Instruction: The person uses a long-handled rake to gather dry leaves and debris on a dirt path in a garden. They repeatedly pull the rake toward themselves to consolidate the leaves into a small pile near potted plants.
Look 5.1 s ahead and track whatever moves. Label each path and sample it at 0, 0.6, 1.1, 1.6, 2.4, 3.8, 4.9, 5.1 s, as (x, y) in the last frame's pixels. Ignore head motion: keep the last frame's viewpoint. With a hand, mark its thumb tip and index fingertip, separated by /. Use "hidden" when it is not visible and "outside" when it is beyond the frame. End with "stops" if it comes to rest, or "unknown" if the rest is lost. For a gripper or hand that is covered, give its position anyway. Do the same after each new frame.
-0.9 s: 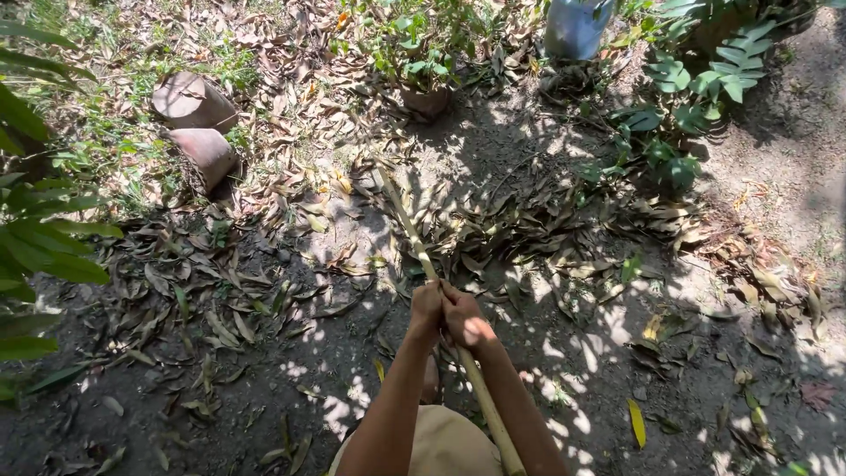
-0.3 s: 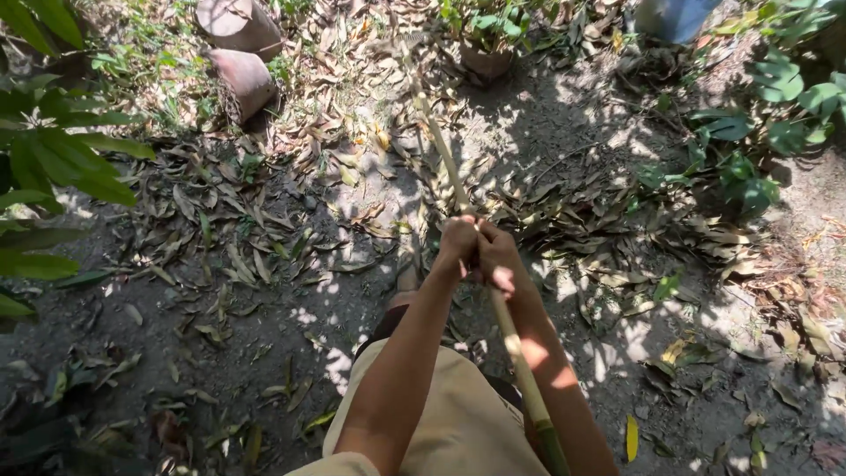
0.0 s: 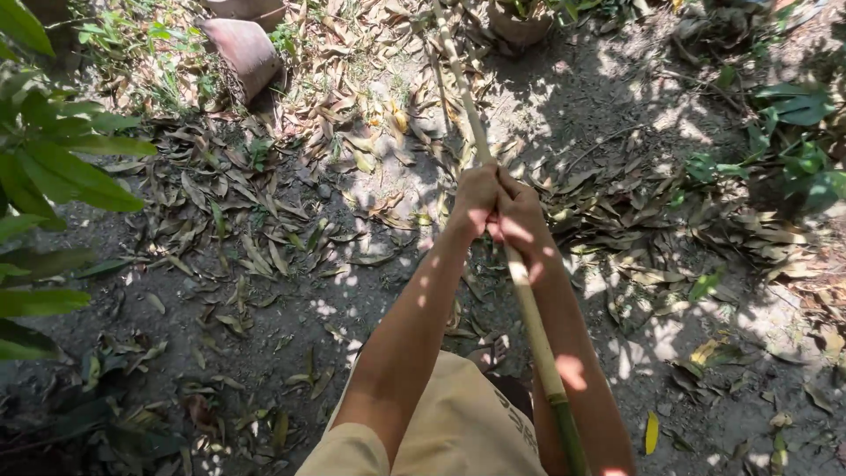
long bamboo-handled rake: (486, 161) (487, 132) (480, 186) (487, 228) (441, 106) (479, 256) (482, 114) (483, 139)
left hand: (498, 166)/(509, 183) (496, 131)/(514, 151) (488, 195)/(503, 209) (497, 242)/(511, 253) (457, 110)/(466, 129) (478, 255)/(498, 276) (502, 114)/(497, 138) (504, 144)/(498, 164)
right hand: (498, 179)/(490, 170) (488, 145)/(487, 139) (485, 208)/(484, 197) (497, 255)/(486, 262) (439, 121)/(435, 114) (488, 281)/(477, 274) (476, 139)/(468, 139) (482, 168)/(474, 166)

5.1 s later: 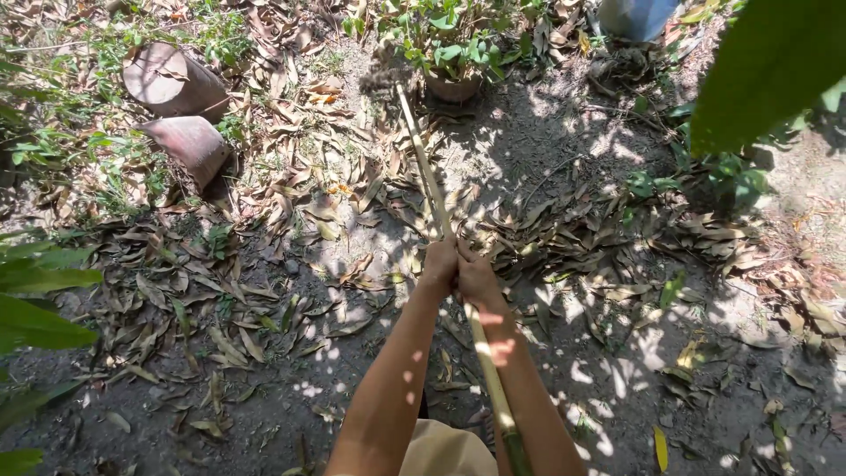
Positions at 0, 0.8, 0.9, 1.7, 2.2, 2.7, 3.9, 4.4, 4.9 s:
long bamboo-handled rake: (447, 233) (525, 375) (532, 376) (442, 237) (461, 255) (509, 357) (527, 251) (532, 299) (537, 362)
left hand: (467, 237)/(466, 249) (533, 387)/(538, 390) (539, 389)/(552, 398) (453, 241)/(459, 256) (470, 256)/(474, 276) (523, 360)/(527, 374) (536, 254)/(552, 273) (530, 351)/(557, 355) (546, 386)/(552, 401)
right hand: (451, 264)/(444, 258) (543, 409)/(533, 391) (548, 410)/(535, 405) (453, 254)/(443, 252) (473, 272)/(467, 266) (524, 412)/(513, 415) (516, 312)/(523, 278) (520, 352)/(523, 321) (551, 431)/(548, 398)

